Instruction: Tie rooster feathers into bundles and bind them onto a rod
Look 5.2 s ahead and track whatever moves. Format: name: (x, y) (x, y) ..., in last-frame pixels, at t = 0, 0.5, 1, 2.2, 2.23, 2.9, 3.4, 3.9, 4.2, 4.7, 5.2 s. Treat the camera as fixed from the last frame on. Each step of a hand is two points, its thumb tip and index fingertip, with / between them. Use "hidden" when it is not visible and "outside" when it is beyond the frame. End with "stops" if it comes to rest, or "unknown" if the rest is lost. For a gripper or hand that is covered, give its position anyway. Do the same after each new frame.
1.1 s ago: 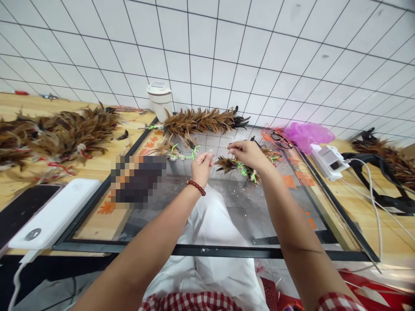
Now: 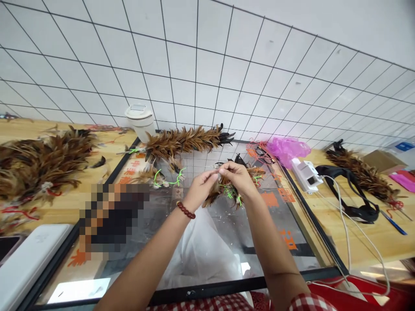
brown and black feather bundle with green string: (235, 184) (230, 183) (223, 185) (224, 185) (224, 184) (223, 177) (223, 181) (221, 187) (225, 187) (242, 175) (238, 169)
small brown feather tuft: hidden hidden hidden hidden hidden hidden hidden hidden hidden (221, 176) (241, 220)
small black feather: hidden hidden hidden hidden hidden hidden hidden hidden (195, 218) (198, 203) (198, 203)
left hand: (218, 176)/(219, 175) (219, 177)/(217, 183) (213, 188)/(213, 193) (113, 158)/(109, 158) (114, 155)/(110, 155) unknown
right hand: (219, 171)/(220, 173) (217, 175)/(210, 170) (207, 183)/(209, 185) (216, 175)/(217, 178) (216, 175)/(217, 177) (220, 172)/(222, 177) (223, 173)/(224, 176) (239, 169)/(241, 171) (232, 186)/(234, 188) (224, 167)/(225, 169) (240, 204)/(240, 207)

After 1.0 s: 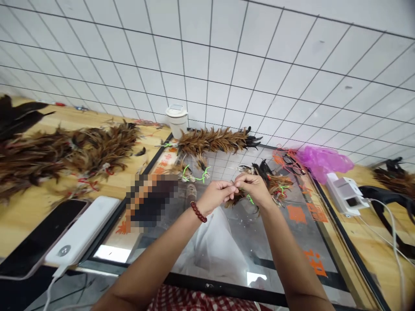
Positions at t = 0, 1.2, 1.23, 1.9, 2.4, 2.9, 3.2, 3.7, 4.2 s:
brown and black feather bundle with green string: (253, 188) (253, 188) (253, 188) (251, 180) (250, 184) (251, 190) (254, 190) (270, 180) (267, 174)
small brown feather tuft: hidden hidden hidden hidden hidden hidden hidden (246, 178) (263, 226)
small black feather: hidden hidden hidden hidden hidden hidden (219, 215) (220, 201) (220, 201)
left hand: (240, 189)/(239, 194) (151, 148)/(148, 147) (152, 145)/(149, 145) unknown
right hand: (234, 183)/(235, 185) (244, 177)/(244, 179) (244, 177)/(244, 179) (247, 174)/(249, 179) (250, 176)/(251, 179) (271, 174)/(272, 176) (261, 190)/(261, 193) (250, 169)/(250, 172) (264, 210)/(263, 213)

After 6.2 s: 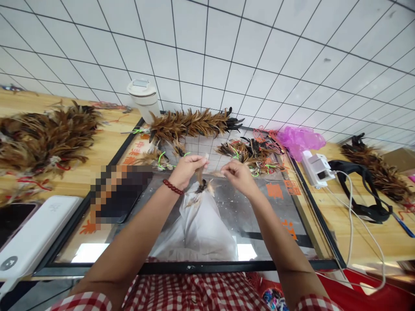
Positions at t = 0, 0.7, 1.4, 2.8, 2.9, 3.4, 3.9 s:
small brown feather tuft: (200, 172) (197, 176) (200, 175) (201, 177) (200, 175) (191, 170) (194, 174)
small black feather: (202, 186) (202, 186) (202, 186) (202, 186) (202, 186) (203, 183) (211, 176)
left hand: (212, 162)/(210, 166) (204, 165)/(204, 169) (208, 168)/(205, 174) (209, 171)/(208, 178) (205, 168)/(204, 176) (197, 163)/(197, 168) (201, 165)/(200, 167)
right hand: (222, 173)/(221, 176) (211, 171)/(207, 174) (211, 166)/(210, 158) (207, 167)/(208, 171) (209, 170)/(209, 172) (211, 183)/(212, 186) (215, 160)/(217, 163)

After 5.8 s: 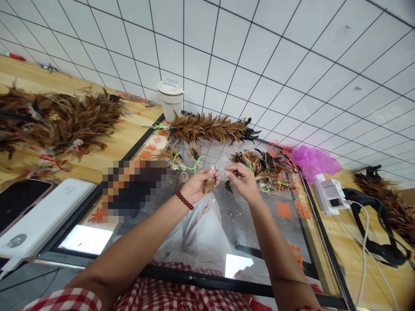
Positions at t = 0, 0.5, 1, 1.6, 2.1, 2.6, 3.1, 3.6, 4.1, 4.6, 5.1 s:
small black feather: (228, 185) (228, 185) (226, 186) (227, 186) (228, 187) (228, 187) (229, 185) (219, 185) (217, 181) (215, 178) hidden
left hand: (217, 172)/(215, 173) (220, 174)/(219, 176) (224, 176)/(222, 180) (223, 175)/(220, 179) (224, 177)/(221, 180) (224, 178)/(221, 181) (218, 171)/(217, 174) (222, 180)/(221, 187) (218, 174)/(219, 177) (219, 176)/(218, 181) (222, 175)/(218, 181)
right hand: (225, 175)/(224, 172) (224, 172)/(224, 175) (222, 174)/(221, 177) (221, 176)/(219, 177) (225, 172)/(222, 174) (223, 176)/(218, 174) (230, 189)/(234, 190) (229, 180)/(225, 180) (224, 181)/(221, 179) (222, 178)/(217, 172) (222, 177)/(219, 176)

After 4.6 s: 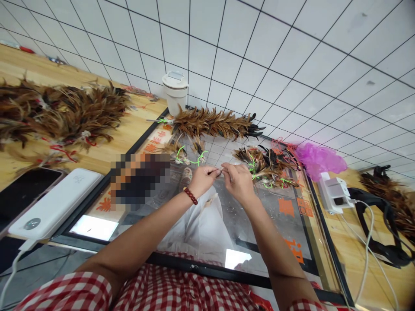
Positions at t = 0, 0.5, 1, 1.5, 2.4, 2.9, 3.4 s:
small tan feather: (208, 202) (208, 202) (219, 186) (225, 175) (229, 166) (222, 169) hidden
left hand: (222, 171)/(221, 175) (225, 169)/(221, 175) (222, 171)/(220, 176) (223, 173)/(219, 182) (221, 166)/(219, 169) (220, 164)/(217, 166) (226, 171)/(224, 175)
right hand: (225, 172)/(220, 167) (225, 171)/(222, 171) (222, 187)/(218, 189) (227, 172)/(225, 172) (228, 172)/(228, 174) (224, 169)/(225, 166) (226, 169)/(224, 173)

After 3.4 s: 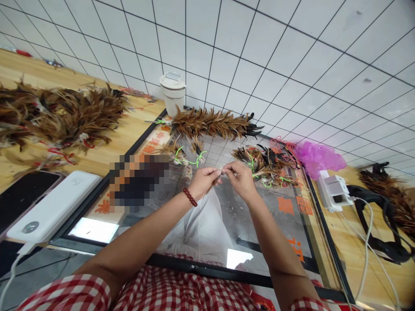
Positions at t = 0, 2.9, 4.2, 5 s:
small brown feather tuft: (219, 176) (218, 170) (230, 182) (232, 190)
left hand: (225, 171)/(222, 176) (191, 206)/(191, 211) (235, 181)/(233, 186) (239, 190)/(233, 195)
right hand: (225, 169)/(223, 173) (226, 159)/(228, 162) (237, 181)/(233, 172) (237, 185)/(235, 186)

